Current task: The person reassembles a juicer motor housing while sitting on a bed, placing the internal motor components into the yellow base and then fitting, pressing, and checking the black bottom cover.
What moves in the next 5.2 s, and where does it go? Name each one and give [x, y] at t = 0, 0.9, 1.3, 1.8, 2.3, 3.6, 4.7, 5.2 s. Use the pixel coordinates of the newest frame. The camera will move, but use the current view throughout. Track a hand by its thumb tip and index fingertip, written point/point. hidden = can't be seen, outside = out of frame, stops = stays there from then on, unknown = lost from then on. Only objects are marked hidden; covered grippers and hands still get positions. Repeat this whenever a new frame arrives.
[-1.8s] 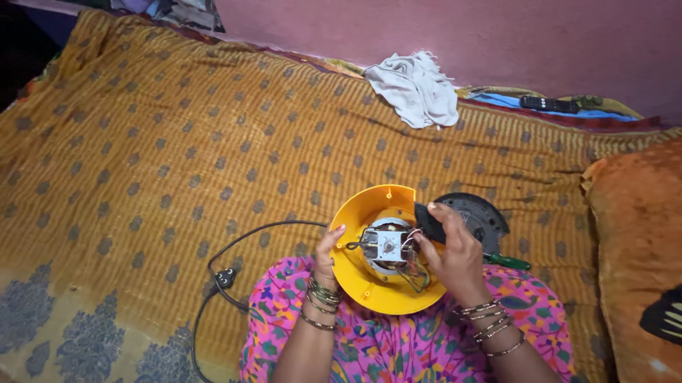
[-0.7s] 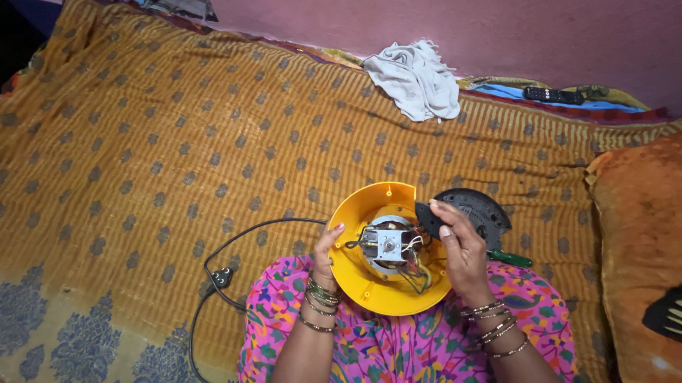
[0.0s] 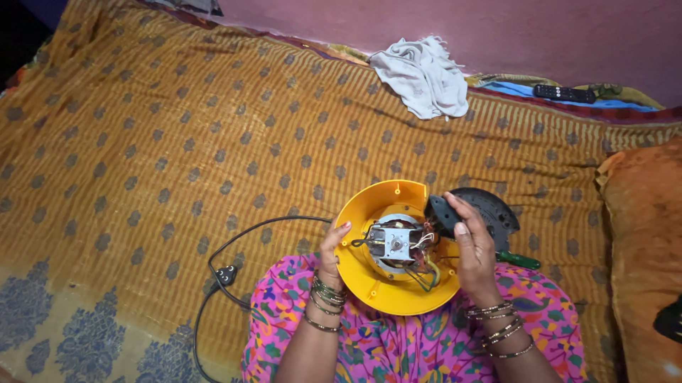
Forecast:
left hand: [345, 224]/[358, 208] [345, 225]/[359, 207] [344, 224]/[357, 208] [345, 225]/[359, 208] [346, 224]/[357, 205] [343, 224]/[353, 211] [343, 223]/[353, 212] [356, 263]/[353, 243]
right hand: [459, 225]/[450, 201] [448, 231]/[442, 209] [456, 225]/[442, 208] [455, 228]/[444, 214] [472, 214]/[457, 201] [445, 274]/[450, 211] [437, 295]/[454, 217] [436, 303]/[453, 221]

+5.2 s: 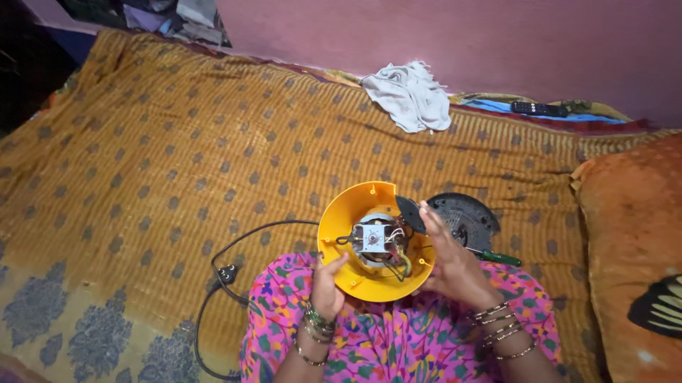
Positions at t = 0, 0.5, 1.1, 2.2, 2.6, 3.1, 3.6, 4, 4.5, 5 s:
yellow juicer housing with motor: [375, 242] [382, 242] [375, 232] [356, 229] [357, 228] [357, 228] [358, 229] [357, 230] [357, 230] [352, 212]
black power cord with plug: [212, 262] [212, 262] [212, 262] [212, 262] [212, 262] [442, 246] [447, 240] [472, 253] [459, 252] [453, 248]
small black wired switch panel: [410, 214] [423, 214] [416, 205] [396, 203] [395, 201] [394, 199] [395, 199] [393, 200] [392, 198] [387, 178]
left hand: [343, 257]/[341, 240] [352, 283]/[340, 243] [332, 257]/[312, 226] [422, 263]/[418, 221] [420, 260]/[417, 220] [418, 257]/[415, 216] [423, 264]/[406, 212] [421, 263]/[405, 210] [417, 260]/[410, 210] [415, 235]/[412, 188]
right hand: [413, 287]/[423, 210] [419, 283]/[439, 208] [412, 275]/[430, 200] [458, 227]/[461, 199] [464, 254]/[457, 232] [445, 253]/[442, 249] [445, 253]/[440, 254] [471, 253]/[468, 252] [467, 243]/[444, 236] [444, 248]/[442, 246]

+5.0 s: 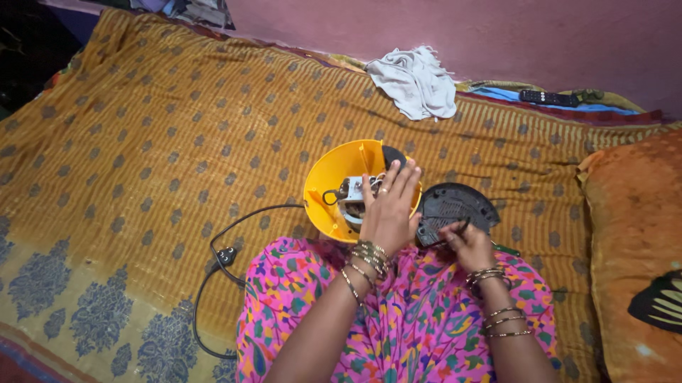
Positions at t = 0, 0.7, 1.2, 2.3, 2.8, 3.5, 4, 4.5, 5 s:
yellow juicer housing with motor: [357, 191] [351, 176] [354, 176] [355, 181] [359, 182] [360, 185] [360, 183] [357, 186] [351, 189]
black round vented bottom cover: [456, 215] [456, 215] [456, 215] [481, 216] [489, 126] [423, 168] [435, 155] [428, 111] [382, 185]
black power cord with plug: [458, 232] [509, 207] [398, 268] [416, 258] stops
small black wired switch panel: [393, 157] [381, 132] [385, 133] [388, 142] [391, 145] [394, 148] [392, 146] [391, 150] hidden
left hand: [419, 216]/[418, 168] [410, 177]/[402, 134] [408, 185]/[405, 137] [416, 196]/[410, 149] [424, 202]/[411, 144] [438, 216]/[421, 169] [431, 200]/[414, 150] [427, 200]/[411, 161] [398, 189]/[413, 180]
right hand: [449, 234]/[447, 232] [496, 221]/[496, 210] [399, 299]/[393, 274] [504, 245]/[507, 231] [518, 159]/[502, 156] [442, 171]/[434, 161] [463, 188]/[470, 166] [466, 162]/[476, 141] [444, 177]/[430, 149]

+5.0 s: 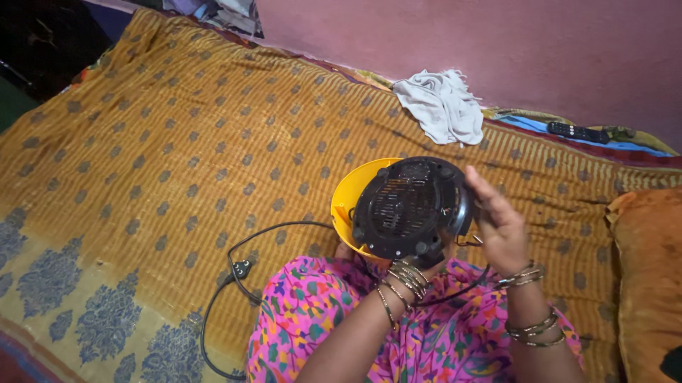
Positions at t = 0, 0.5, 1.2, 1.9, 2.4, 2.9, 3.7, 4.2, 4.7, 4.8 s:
yellow juicer housing with motor: [375, 211] [379, 209] [386, 219] [387, 221] [383, 222] [389, 218] [386, 219] [387, 217] stops
black round vented bottom cover: [412, 211] [417, 211] [473, 146] [398, 211] [394, 200] [394, 195] [391, 195] [389, 181] [394, 178] [394, 174]
black power cord with plug: [453, 296] [453, 296] [453, 296] [453, 296] [453, 296] [462, 288] [463, 291] [456, 287] [236, 241] [236, 241]
small black wired switch panel: hidden hidden [419, 189] hidden hidden hidden hidden hidden [481, 151] [481, 151]
left hand: [424, 216]/[441, 208] [456, 243]/[457, 229] [447, 231]/[443, 199] [447, 233]/[442, 216] [447, 239]/[449, 230] [451, 236]/[442, 211] [441, 237]/[440, 194] [455, 225]/[456, 177] [421, 227]/[410, 193] [423, 228]/[409, 192]
right hand: [482, 210]/[470, 180] [471, 196]/[472, 166] [536, 143]/[514, 130] [422, 142]/[411, 130] [450, 153]/[443, 141] [457, 230]/[458, 199] [454, 228]/[449, 195] [452, 199]/[442, 177] [450, 200]/[455, 172] [451, 200]/[455, 172]

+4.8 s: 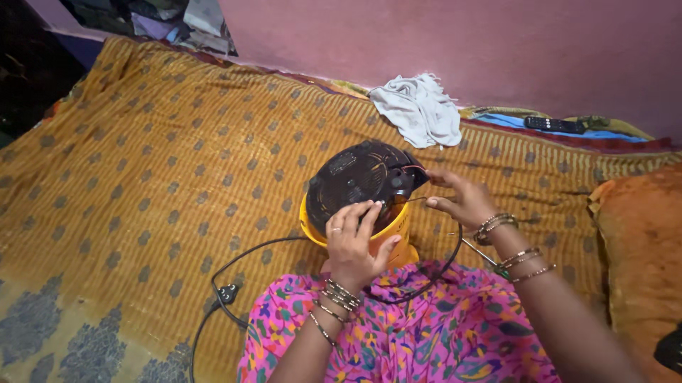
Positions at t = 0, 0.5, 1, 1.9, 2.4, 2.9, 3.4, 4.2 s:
yellow juicer housing with motor: [362, 223] [365, 226] [379, 237] [389, 242] [393, 236] [391, 238] stops
black round vented bottom cover: [357, 188] [348, 184] [377, 209] [365, 207] [352, 223] [350, 228] [340, 226] [351, 189]
black power cord with plug: [439, 277] [439, 277] [439, 277] [439, 277] [439, 277] [439, 277] [482, 241] [353, 272]
left hand: [397, 236]/[378, 203] [320, 194]/[294, 184] [345, 204]/[318, 186] [309, 203]/[322, 201] [304, 238]/[310, 230] [310, 242]/[321, 240] [299, 245]/[310, 243] [300, 209]/[315, 201]
right hand: [429, 204]/[431, 175] [399, 209]/[406, 179] [420, 251]/[433, 201] [421, 258]/[429, 215] [422, 255]/[421, 221] [430, 255]/[453, 226] [453, 256]/[464, 243] [364, 304]/[349, 281]

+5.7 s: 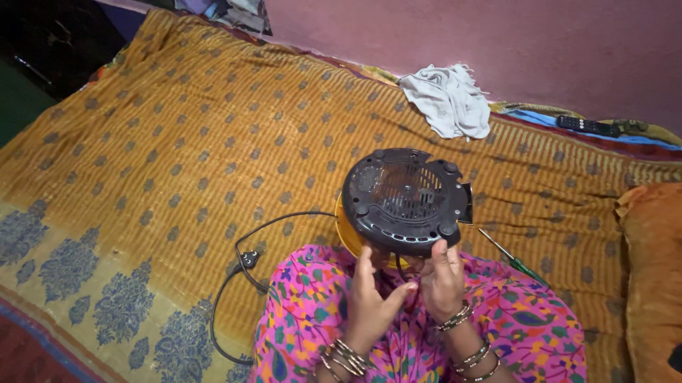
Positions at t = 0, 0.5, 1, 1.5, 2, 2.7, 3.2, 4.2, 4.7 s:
yellow juicer housing with motor: [386, 229] [386, 229] [386, 229] [386, 229] [386, 229] [387, 230] [401, 230] [394, 217] [394, 215]
black round vented bottom cover: [406, 201] [414, 187] [414, 187] [408, 191] [397, 201] [398, 201] [369, 193] [360, 177] [359, 175]
black power cord with plug: [401, 271] [319, 229] [321, 224] [321, 230] [326, 224] [239, 239] stops
left hand: [413, 284]/[369, 241] [323, 235]/[323, 225] [320, 228]/[327, 214] [316, 233]/[325, 226] [330, 231]/[331, 214] [375, 259]/[327, 214] [315, 229]/[332, 223] [333, 201]/[327, 196] [341, 198]/[330, 198]
right hand: [442, 239]/[430, 223] [456, 236]/[439, 214] [457, 236]/[438, 214] [452, 238]/[437, 217] [428, 245]/[419, 228] [426, 244]/[462, 200] [421, 246]/[424, 219] [418, 251]/[410, 242] [416, 252]/[409, 243]

